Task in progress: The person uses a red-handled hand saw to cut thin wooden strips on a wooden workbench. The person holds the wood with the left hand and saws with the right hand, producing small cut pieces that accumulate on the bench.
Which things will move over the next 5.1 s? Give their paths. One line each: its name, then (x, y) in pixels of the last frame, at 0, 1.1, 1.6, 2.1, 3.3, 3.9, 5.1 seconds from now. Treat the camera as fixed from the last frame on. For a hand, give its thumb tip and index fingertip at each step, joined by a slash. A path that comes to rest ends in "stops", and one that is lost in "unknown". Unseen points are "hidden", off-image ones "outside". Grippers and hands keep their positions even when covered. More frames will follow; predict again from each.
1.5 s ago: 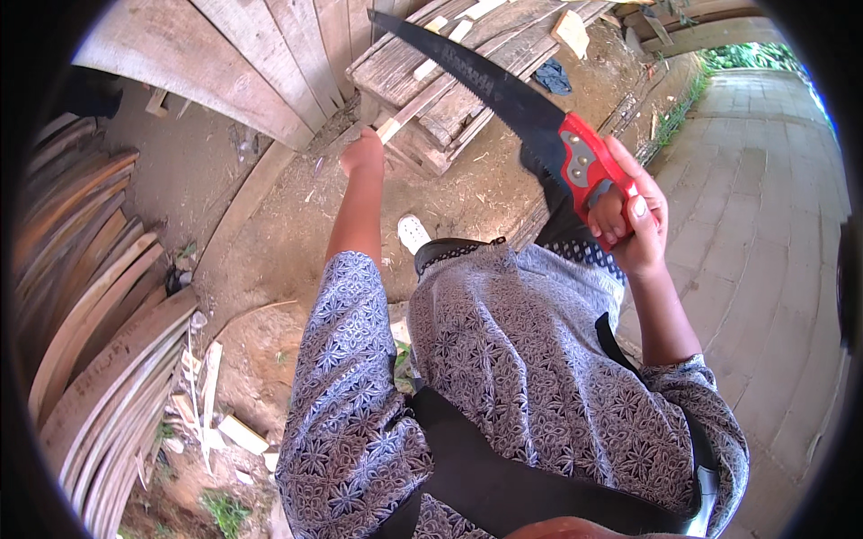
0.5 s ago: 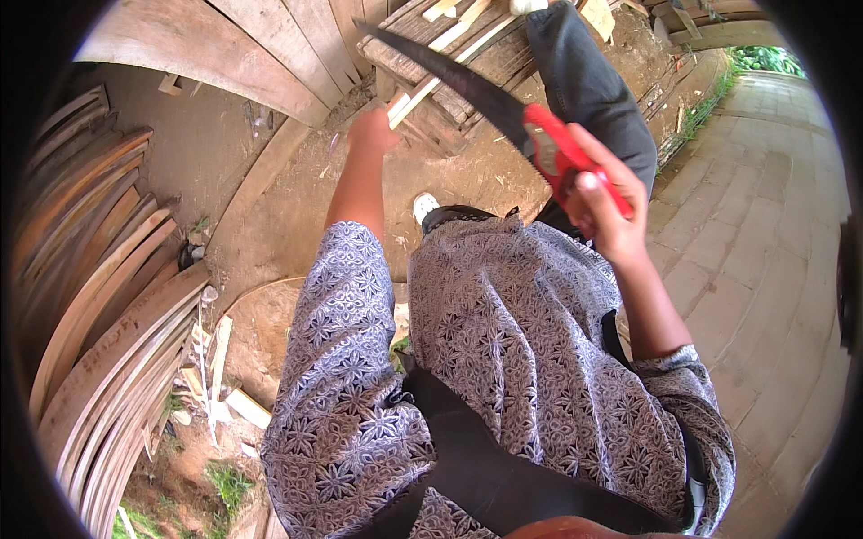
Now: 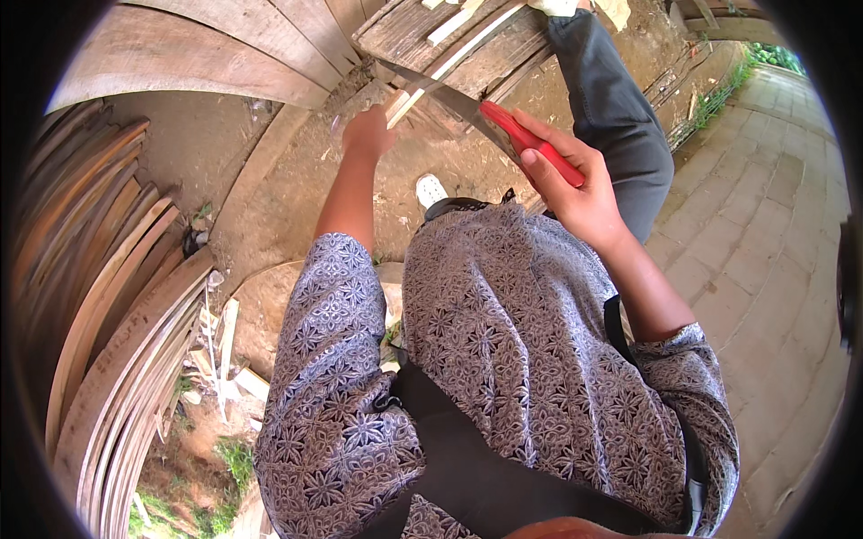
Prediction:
red-handled hand saw: (479, 115) (475, 135) (488, 140) (485, 139) (475, 140) (490, 151) (585, 123)
long thin wooden strip: (452, 62) (449, 78) (450, 87) stops
short tan wood piece: (395, 105) (397, 117) (403, 122) (406, 128) (403, 122) (404, 123) (418, 51)
left hand: (388, 132)/(378, 117) (389, 142)/(381, 129) (392, 153)/(382, 139) (391, 160)/(382, 147) (396, 155)/(384, 144) (395, 158)/(384, 147) (416, 72)/(394, 62)
right hand: (522, 155)/(518, 121) (522, 157)/(514, 131) (537, 167)/(529, 145) (526, 161)/(515, 142) (512, 168)/(509, 149) (537, 184)/(529, 159) (639, 208)/(633, 166)

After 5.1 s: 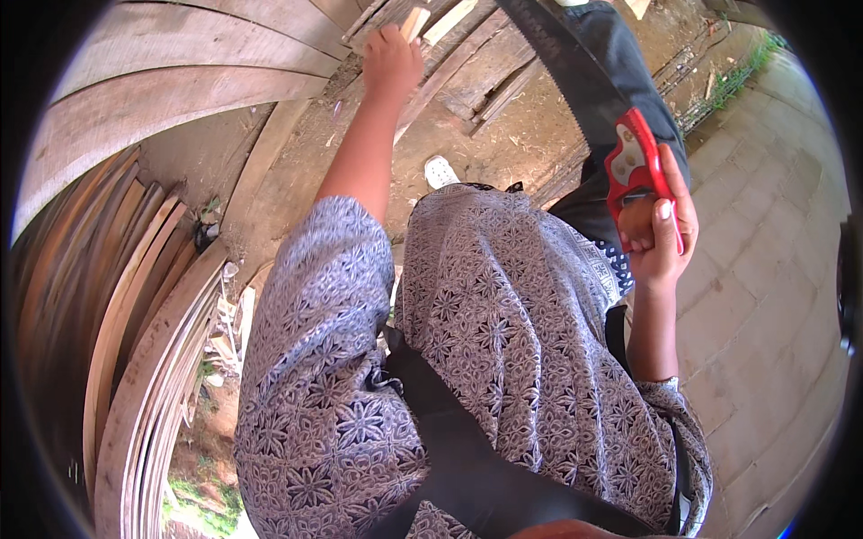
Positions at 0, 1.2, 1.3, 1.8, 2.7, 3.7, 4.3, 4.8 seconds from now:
red-handled hand saw: (604, 101) (461, 135) (460, 134) (492, 159) (457, 131) (501, 165) (403, 93) (467, 135)
long thin wooden strip: (456, 61) (471, 46) (468, 46) (469, 52) (473, 53) (475, 51) (478, 45) (471, 50)
left hand: (420, 42)/(395, 33) (417, 111)/(408, 110) (414, 111)/(406, 111) (412, 112)/(410, 112) stops
right hand: (661, 199)/(656, 150) (506, 174)/(503, 139) (508, 174)/(503, 139) (549, 206)/(540, 162) (502, 163)/(493, 129) (562, 218)/(551, 173) (431, 113)/(426, 88) (520, 178)/(509, 138)

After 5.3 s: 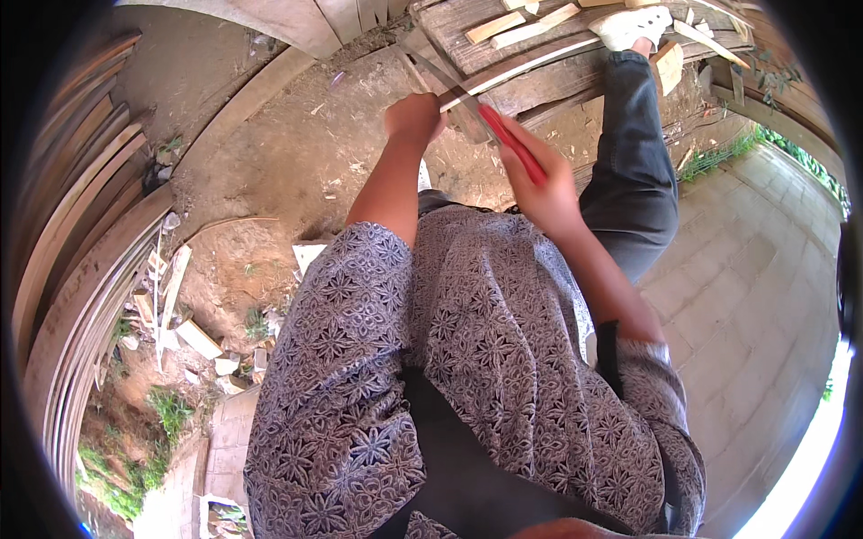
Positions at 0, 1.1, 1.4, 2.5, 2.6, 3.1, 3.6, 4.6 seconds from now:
red-handled hand saw: (476, 108) (447, 74) (517, 149) (538, 164) (487, 109) (462, 86) stops
long thin wooden strip: (515, 69) (519, 65) (517, 65) (517, 64) (520, 66) (518, 60) (516, 51) (514, 50)
right hand: (506, 156)/(507, 123) (462, 95)/(459, 72) (552, 206)/(553, 170) (572, 219)/(572, 177) (519, 157)/(514, 122) (480, 118)/(481, 90) (476, 95)/(477, 71) (479, 111)/(481, 85)

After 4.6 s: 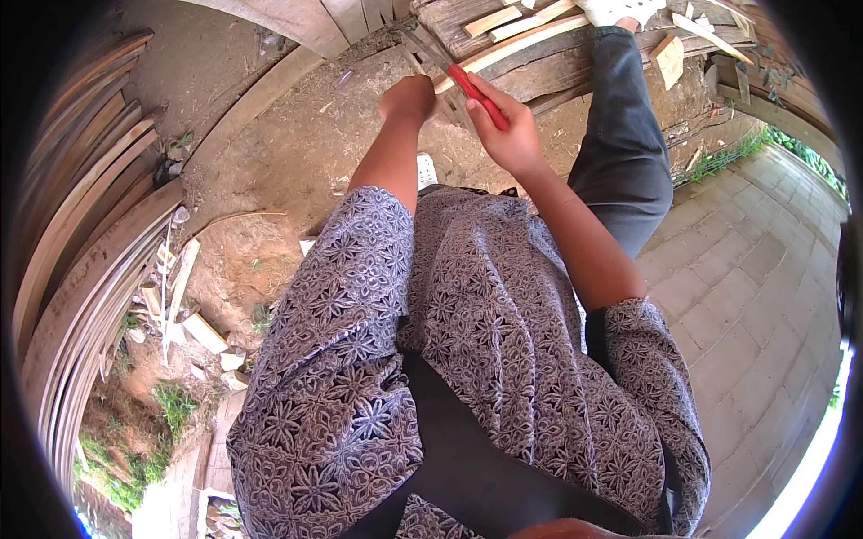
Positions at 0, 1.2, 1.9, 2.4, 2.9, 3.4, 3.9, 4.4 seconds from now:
red-handled hand saw: (453, 73) (522, 145) (550, 161) (493, 98) (485, 102) (500, 116) (460, 81) (488, 112)
right hand: (471, 102)/(474, 78) (563, 208)/(563, 167) (602, 231)/(602, 187) (531, 131)/(530, 101) (519, 135)/(519, 106) (539, 155)/(538, 123) (483, 115)/(485, 90) (514, 156)/(514, 124)

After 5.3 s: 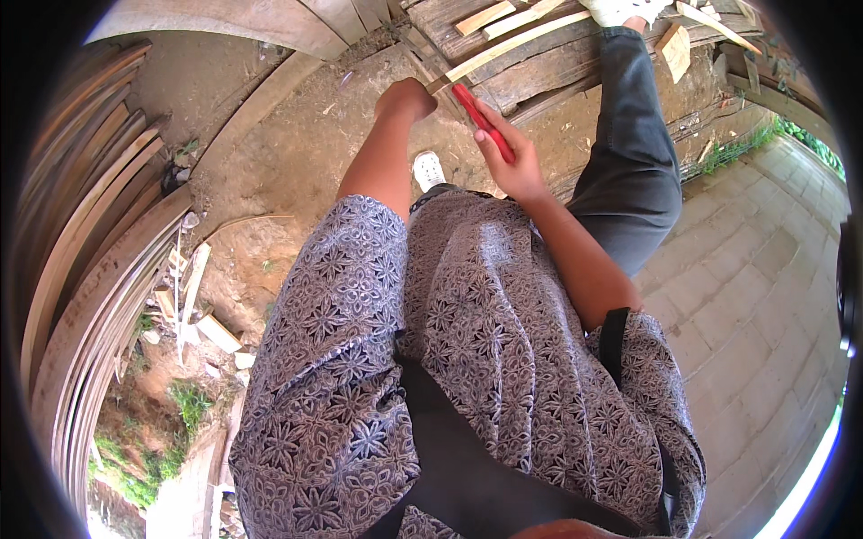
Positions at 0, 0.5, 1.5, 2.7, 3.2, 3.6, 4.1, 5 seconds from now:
red-handled hand saw: (454, 89) (468, 118) (444, 66) (474, 97) (468, 94) (464, 98) (517, 140) (459, 88)
right hand: (480, 137)/(481, 106) (499, 160)/(498, 123) (477, 96)/(477, 73) (504, 139)/(505, 114) (495, 138)/(495, 112) (492, 140)/(493, 114) (558, 196)/(557, 161) (495, 130)/(493, 101)

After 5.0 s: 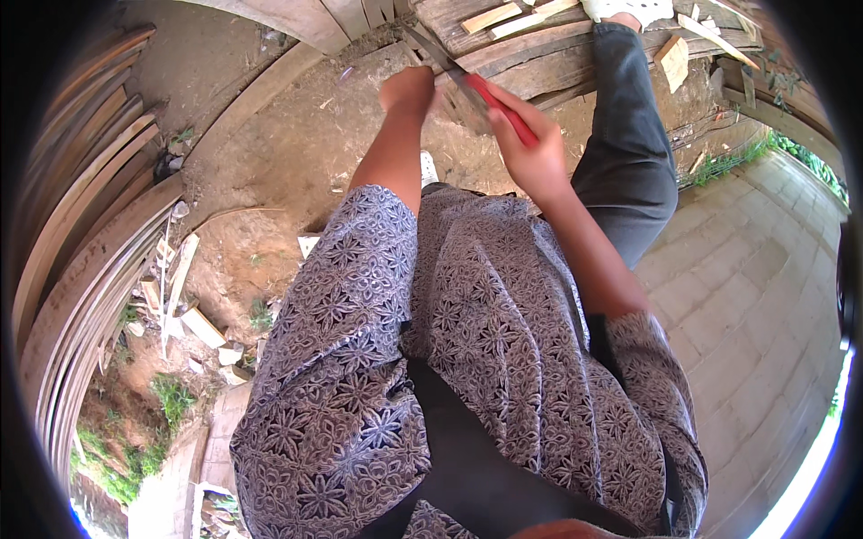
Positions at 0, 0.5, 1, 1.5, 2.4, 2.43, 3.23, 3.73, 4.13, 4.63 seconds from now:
red-handled hand saw: (467, 81) (483, 98) (491, 100) (497, 95) (494, 103) (492, 103) (492, 106) (531, 155) (466, 77) (541, 165)
right hand: (500, 124)/(499, 96) (510, 134)/(509, 109) (523, 134)/(522, 111) (523, 136)/(524, 109) (524, 138)/(523, 114) (523, 139)/(522, 114) (521, 143)/(520, 118) (567, 217)/(569, 183) (495, 107)/(493, 82) (574, 215)/(575, 181)

